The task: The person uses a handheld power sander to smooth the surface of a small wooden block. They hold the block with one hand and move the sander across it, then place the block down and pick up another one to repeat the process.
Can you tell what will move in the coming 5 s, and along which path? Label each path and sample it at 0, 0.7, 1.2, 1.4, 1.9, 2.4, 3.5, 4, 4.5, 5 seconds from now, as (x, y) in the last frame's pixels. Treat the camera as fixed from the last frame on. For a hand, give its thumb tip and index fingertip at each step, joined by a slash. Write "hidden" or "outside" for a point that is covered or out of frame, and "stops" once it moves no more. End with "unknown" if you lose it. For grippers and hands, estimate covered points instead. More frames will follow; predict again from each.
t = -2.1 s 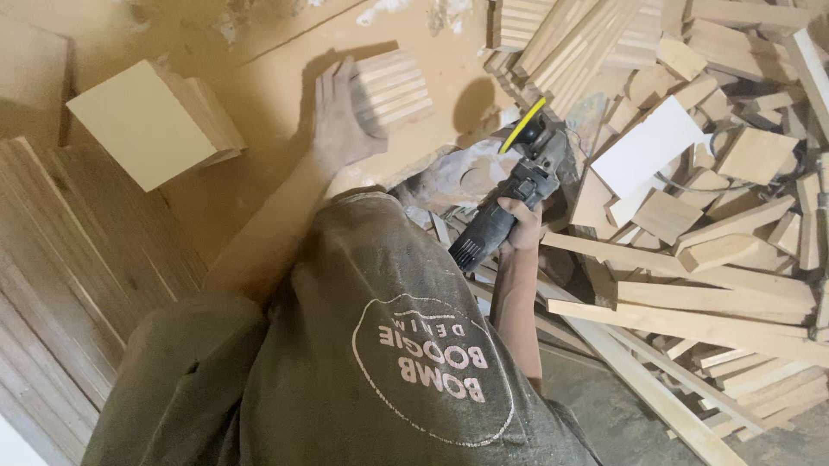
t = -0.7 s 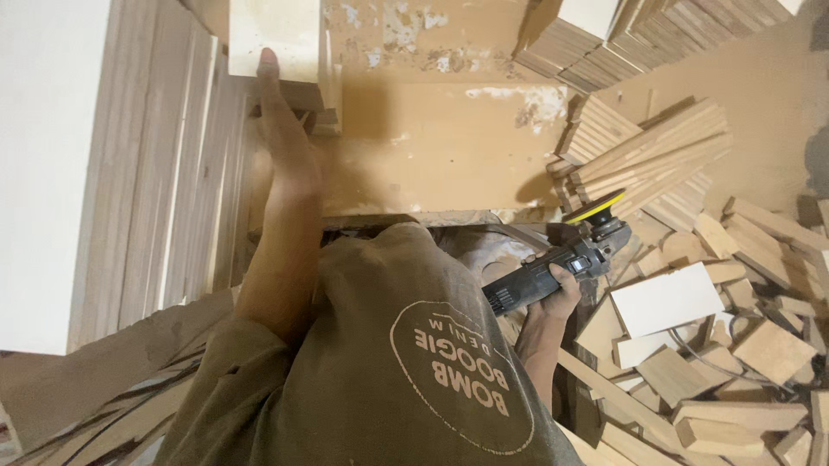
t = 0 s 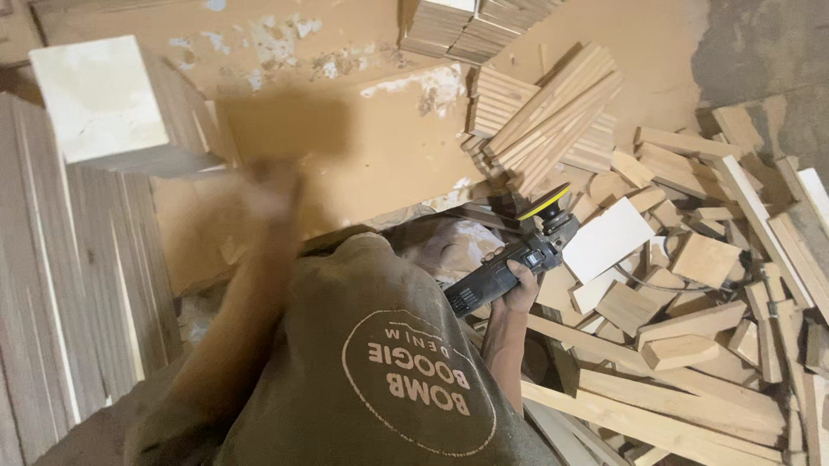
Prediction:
handheld power sander with yellow disc: (518, 259) (542, 289) (533, 273) (533, 277) (533, 265) (523, 268) (504, 273) (498, 258) (475, 219) (387, 158)
stack of white-faced wooden blocks: (443, 13) outside outside outside (384, 114) (354, 148) (364, 129) (350, 126) (347, 129) (350, 135)
left hand: (300, 123)/(285, 131) (423, 39)/(404, 21) outside outside (357, 110)/(343, 133) (309, 131)/(318, 147) (373, 180)/(368, 100) (361, 173)/(320, 125) (353, 196)/(311, 110) (351, 191)/(328, 121)
right hand: (508, 265)/(513, 247) (531, 293)/(534, 281) (523, 279)/(529, 264) (523, 284)/(527, 272) (523, 273)/(530, 252) (520, 275)/(514, 258) (495, 281)/(496, 265) (484, 272)/(493, 248) (457, 244)/(463, 237) (392, 200)/(413, 181)

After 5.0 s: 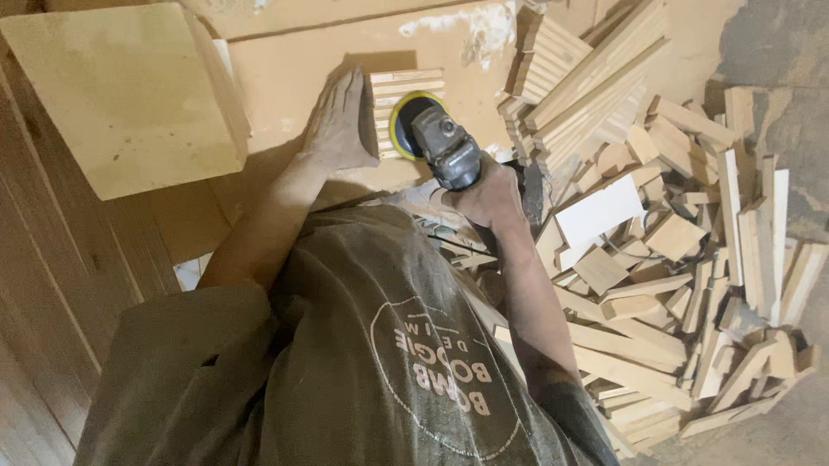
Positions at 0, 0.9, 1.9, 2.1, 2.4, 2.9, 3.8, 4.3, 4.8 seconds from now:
handheld power sander with yellow disc: (440, 142) (470, 112) (421, 163) (458, 138) (432, 171) (472, 133) (488, 140) (503, 220) (503, 227)
stack of white-faced wooden blocks: (403, 111) (406, 115) (403, 108) (403, 111) (403, 111) (400, 109) (401, 107) (419, 111) (411, 105)
left hand: (379, 162)/(359, 70) (378, 161)/(359, 74) (371, 140)/(355, 72) (387, 162)/(354, 71) (376, 156)/(355, 70) (380, 157)/(355, 69) (380, 157)/(354, 66) (436, 156)/(443, 56) (395, 161)/(371, 63)
right hand: (444, 196)/(464, 172) (481, 166)/(497, 144) (452, 222)/(447, 179) (467, 193)/(484, 162) (458, 226)/(455, 184) (473, 185)/(489, 163) (483, 188)/(497, 171) (487, 236)/(488, 222) (487, 244)/(489, 233)

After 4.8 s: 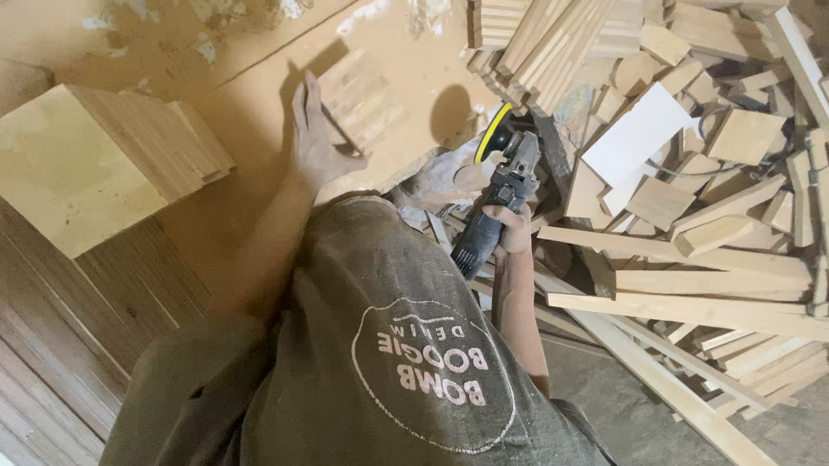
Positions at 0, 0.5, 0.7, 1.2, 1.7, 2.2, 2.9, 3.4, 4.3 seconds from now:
handheld power sander with yellow disc: (501, 188) (481, 156) (446, 142) (395, 98) (402, 68) (428, 89) (399, 149) (406, 169) (385, 108)
left hand: (368, 158)/(308, 77) (379, 163)/(301, 87) (373, 156)/(305, 86) (375, 159)/(318, 91) (379, 160)/(321, 91) (371, 163)/(318, 88) (370, 143)/(314, 89) (338, 133)/(315, 91) (369, 156)/(312, 89)
right hand: (489, 211)/(490, 199) (467, 202)/(483, 196) (454, 191)/(470, 172) (420, 143)/(438, 112) (433, 116)/(437, 86) (451, 141)/(466, 112) (442, 193)/(435, 153) (456, 204)/(443, 179) (421, 154)/(431, 124)

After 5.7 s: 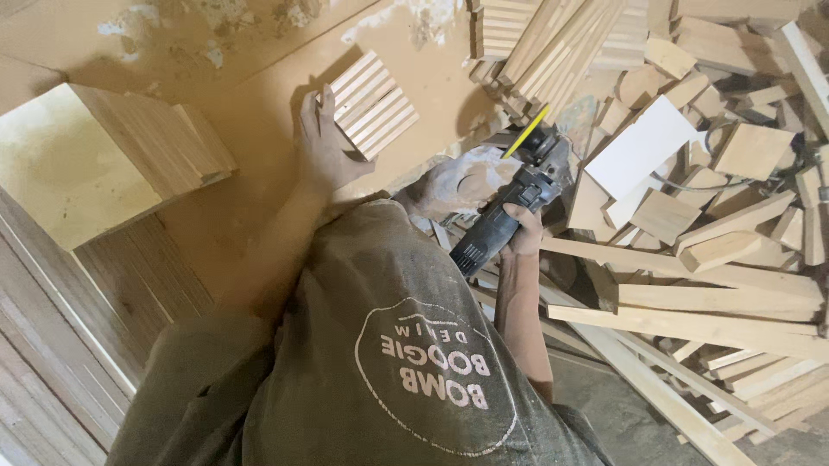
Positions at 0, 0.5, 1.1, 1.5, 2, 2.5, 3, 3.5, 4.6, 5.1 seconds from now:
handheld power sander with yellow disc: (518, 192) (477, 151) (378, 124) (362, 120) (434, 117) (433, 123) (430, 142) (443, 145) (493, 193) (474, 160)
left hand: (375, 156)/(325, 86) (384, 163)/(306, 97) (376, 162)/(322, 102) (375, 160)/(321, 100) (373, 168)/(322, 100) (375, 157)/(321, 100) (377, 160)/(319, 101) (374, 161)/(317, 100) (387, 144)/(341, 68) (387, 162)/(309, 91)
right hand: (508, 209)/(506, 191) (467, 194)/(481, 182) (415, 168)/(417, 130) (394, 166)/(399, 124) (453, 165)/(470, 142) (470, 174)/(473, 141) (461, 197)/(457, 154) (468, 200)/(470, 162) (474, 225)/(474, 223) (464, 202)/(478, 185)

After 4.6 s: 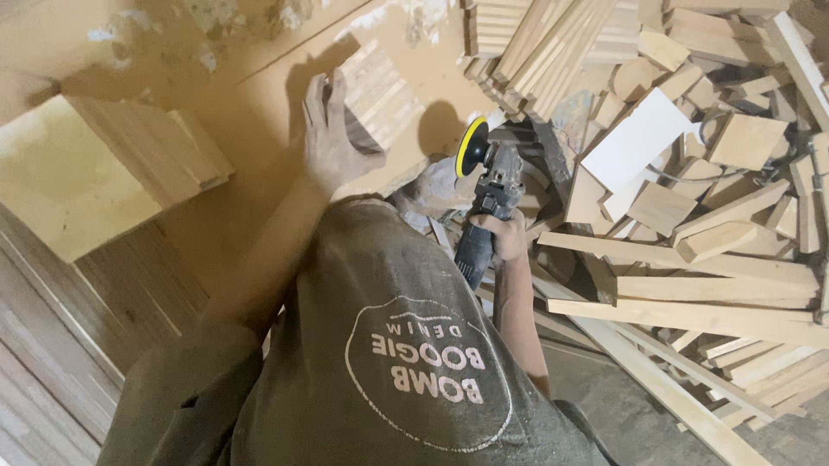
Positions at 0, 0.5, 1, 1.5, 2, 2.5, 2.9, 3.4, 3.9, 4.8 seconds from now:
handheld power sander with yellow disc: (491, 192) (472, 160) (424, 152) (409, 134) (374, 114) (376, 112) (406, 79) (420, 97) (418, 135) (390, 77)
stack of white-faced wooden blocks: (376, 97) (362, 106) (365, 109) (366, 110) (368, 109) (369, 108) (369, 112) (368, 111) (364, 107) (368, 116)
left hand: (384, 146)/(337, 72) (384, 164)/(304, 95) (376, 163)/(315, 99) (382, 165)/(321, 102) (380, 160)/(322, 100) (382, 163)/(322, 99) (378, 165)/(320, 101) stops
right hand: (474, 224)/(473, 222) (463, 202)/(477, 185) (447, 198)/(455, 161) (444, 180)/(450, 150) (416, 161)/(419, 122) (419, 158)/(418, 118) (432, 127)/(442, 100) (448, 147)/(452, 111) (454, 180)/(456, 142) (431, 130)/(426, 87)

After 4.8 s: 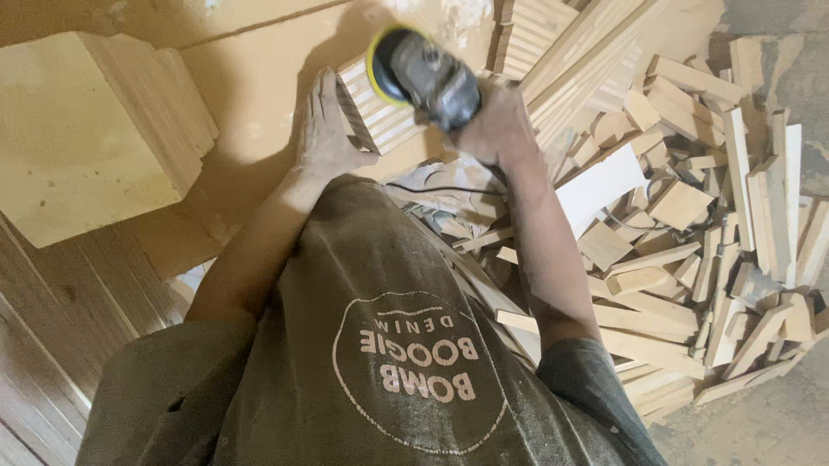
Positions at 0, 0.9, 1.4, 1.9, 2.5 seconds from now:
handheld power sander with yellow disc: (427, 78) (509, 222) (514, 239) (511, 223) (522, 229)
stack of white-faced wooden blocks: (381, 104) (392, 99) (437, 141) (118, 322) (151, 283)
left hand: (374, 154)/(328, 70) (410, 140)/(405, 42) (416, 168)/(314, 87) outside outside
right hand: (457, 144)/(461, 98) (497, 235)/(500, 217) (515, 251)/(504, 231) (505, 236)/(499, 217) (519, 241)/(511, 222)

